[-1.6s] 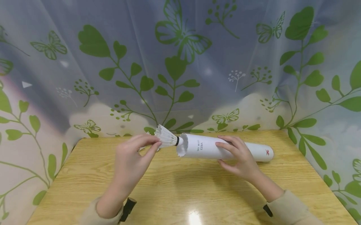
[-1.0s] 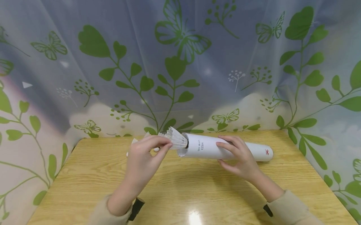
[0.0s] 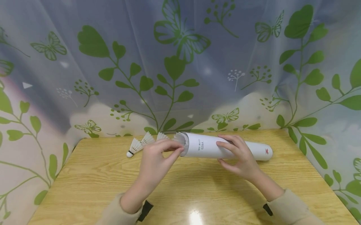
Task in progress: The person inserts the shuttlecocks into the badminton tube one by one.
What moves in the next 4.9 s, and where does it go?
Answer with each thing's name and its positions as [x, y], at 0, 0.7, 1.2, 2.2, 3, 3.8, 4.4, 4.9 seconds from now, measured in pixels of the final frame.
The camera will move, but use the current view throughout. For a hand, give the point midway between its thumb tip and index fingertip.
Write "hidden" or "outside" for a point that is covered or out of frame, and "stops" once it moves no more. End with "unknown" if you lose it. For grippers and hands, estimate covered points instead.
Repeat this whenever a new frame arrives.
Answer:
white feather shuttlecock: [134, 148] [134, 148] [134, 148] [134, 148] [134, 148] [133, 152] [133, 155] [134, 157]
left hand: [184, 146] [186, 148] [184, 148] [142, 135] [138, 135] [137, 140] [136, 144] [135, 147]

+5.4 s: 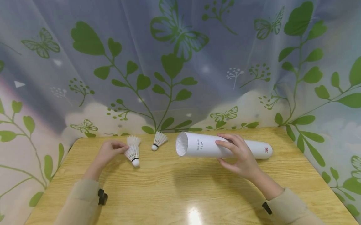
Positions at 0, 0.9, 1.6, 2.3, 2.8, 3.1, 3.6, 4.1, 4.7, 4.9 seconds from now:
white feather shuttlecock: [133, 155] [145, 139] [163, 133] [178, 140] [180, 140] hidden hidden hidden hidden hidden
left hand: [132, 146] [138, 132] [153, 129] [175, 138] [183, 142] [184, 143] [184, 144] [166, 134] [131, 126] [126, 128]

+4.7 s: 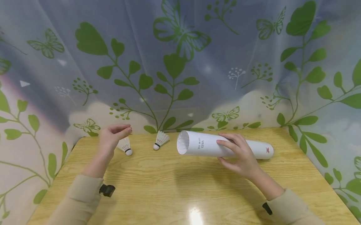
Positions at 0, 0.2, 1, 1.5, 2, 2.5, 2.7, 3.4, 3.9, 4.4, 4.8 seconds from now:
white feather shuttlecock: [125, 146] [125, 146] [125, 146] [127, 146] [128, 145] [129, 140] [132, 137] [156, 133] [170, 137] [179, 141] [181, 141]
left hand: [133, 126] [128, 127] [121, 139] [123, 142] [124, 143] [124, 138] [127, 135] [148, 133] [165, 140] [179, 145] [183, 146]

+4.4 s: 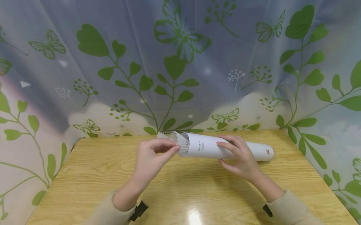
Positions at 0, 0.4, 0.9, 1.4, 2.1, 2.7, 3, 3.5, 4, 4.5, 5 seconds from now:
white feather shuttlecock: [161, 136] [161, 136] [161, 136] [161, 136] [161, 136] [161, 136] [161, 136] [161, 136] [161, 136] [159, 143] [157, 145]
left hand: [179, 146] [183, 147] [185, 148] [186, 150] [186, 152] [162, 133] [156, 129] [157, 130] [162, 131] [160, 135] [157, 138]

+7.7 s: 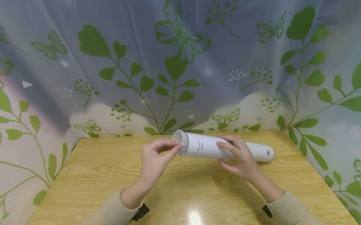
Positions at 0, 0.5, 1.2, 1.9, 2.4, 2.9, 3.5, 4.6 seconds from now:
white badminton tube: [226, 149] [225, 150] [225, 150] [225, 150] [225, 150] [225, 150] [222, 153] [216, 159]
left hand: [181, 144] [184, 147] [185, 149] [185, 150] [185, 150] [179, 149] [161, 149] [144, 157]
right hand: [215, 149] [215, 149] [214, 150] [214, 150] [213, 150] [213, 150] [208, 153] [197, 159]

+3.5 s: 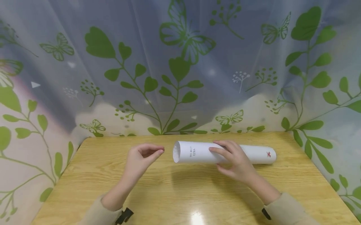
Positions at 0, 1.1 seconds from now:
white badminton tube: [225, 154] [219, 159]
left hand: [164, 149] [148, 157]
right hand: [211, 154] [200, 160]

